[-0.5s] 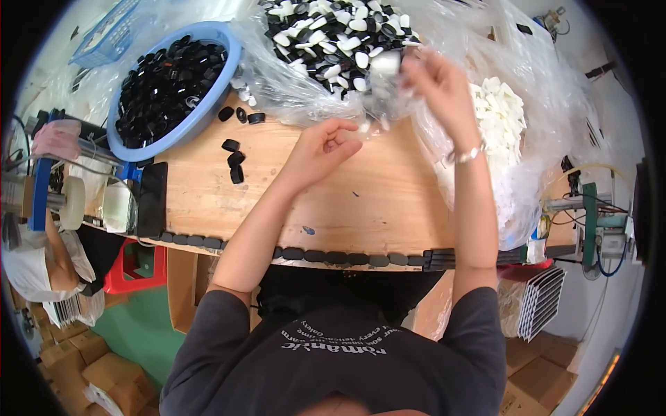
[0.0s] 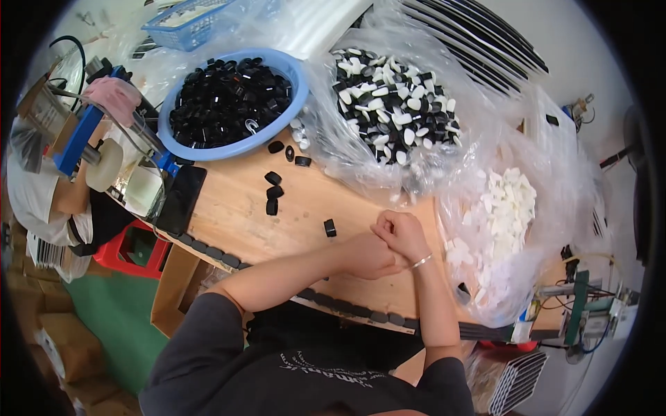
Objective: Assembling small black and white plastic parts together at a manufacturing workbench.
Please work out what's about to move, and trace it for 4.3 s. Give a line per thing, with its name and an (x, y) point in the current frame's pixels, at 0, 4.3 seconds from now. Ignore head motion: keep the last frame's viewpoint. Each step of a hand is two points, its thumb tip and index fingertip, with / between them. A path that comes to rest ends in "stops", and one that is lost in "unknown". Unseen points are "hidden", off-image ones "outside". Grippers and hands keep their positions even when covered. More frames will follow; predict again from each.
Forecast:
right hand: (376, 220)/(382, 224) (356, 214)/(367, 213)

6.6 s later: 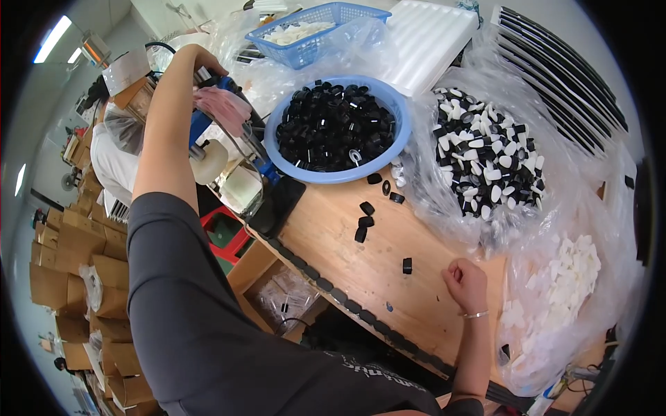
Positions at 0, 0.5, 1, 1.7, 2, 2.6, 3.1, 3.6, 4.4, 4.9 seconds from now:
black vacuum flask: (227, 92) (219, 92) (209, 70) (221, 66) (310, 106) (445, 396) (496, 368) (501, 364) (487, 360) (480, 359)
black flask lid: hidden (189, 70) (176, 49) hidden hidden (461, 406) (510, 374) (520, 347) (513, 367) (504, 378)
left hand: (228, 77)/(215, 73) (212, 65)/(204, 66) (194, 44)/(186, 40) (202, 3)/outside (284, 49)/outside outside/(482, 408) (499, 378)/(538, 360) (491, 368)/(544, 326) (475, 367)/(526, 376) (462, 396)/(526, 369)
right hand: (447, 272)/(454, 274) (443, 270)/(450, 271) (442, 270)/(450, 271) (443, 269)/(452, 271) (446, 275)/(456, 261) (397, 396)/(447, 341) (466, 345)/(525, 347) (481, 353)/(527, 355) (467, 359)/(515, 353) (460, 360)/(510, 353)

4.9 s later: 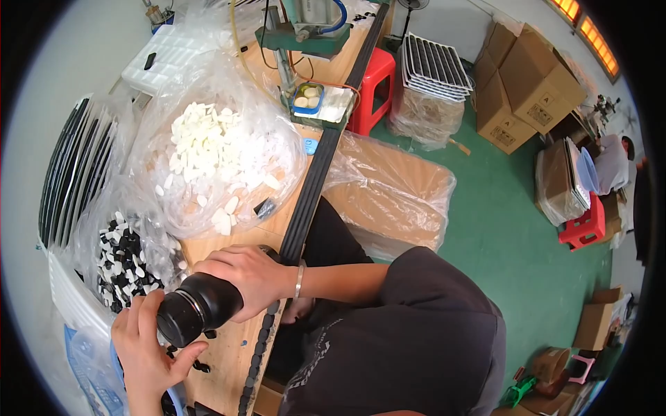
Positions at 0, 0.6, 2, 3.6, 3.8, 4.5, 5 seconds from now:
black vacuum flask: (221, 293) (222, 300) (202, 331) (131, 396) (136, 388) (132, 376) (158, 362)
black flask lid: (178, 318) (182, 327) outside hidden hidden outside outside
left hand: (208, 346)/(168, 296) (207, 352)/(166, 309) unknown
right hand: (229, 310)/(200, 271) (232, 316)/(198, 281) (164, 309)/(139, 253) unknown

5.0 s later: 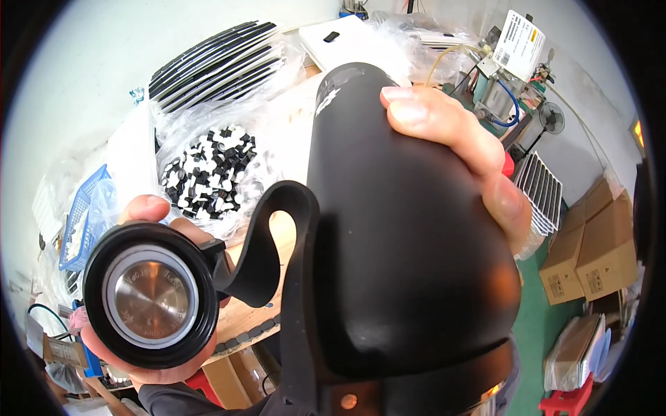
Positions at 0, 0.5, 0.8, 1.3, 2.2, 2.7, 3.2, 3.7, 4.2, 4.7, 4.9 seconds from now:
black vacuum flask: (404, 239) (395, 267) (379, 257) (327, 252) (334, 272) (343, 282) (371, 288) (415, 296) (522, 168) (469, 144) (468, 140)
black flask lid: (150, 295) (180, 314) (200, 313) (262, 261) (292, 266) (305, 278) (339, 288) (401, 287) (544, 148) hidden hidden
left hand: (98, 305)/(146, 187) (197, 281)/(168, 199) (230, 274)/(170, 211) (284, 296)/(250, 224) (278, 298)/(303, 253) (305, 314)/(312, 259) (332, 313)/(358, 281) (378, 304)/(412, 302) (313, 304)/(307, 278) (313, 302)/(300, 275) (316, 300)/(302, 272)
right hand: (439, 198)/(371, 114) (380, 241)/(383, 170) (357, 242)/(377, 182) (321, 267)/(324, 219) (330, 289)/(324, 245) (343, 300)/(336, 256) (372, 313)/(352, 269) (437, 319)/(389, 285) (515, 157)/(534, 155) (478, 123)/(482, 117) (475, 125)/(478, 119)

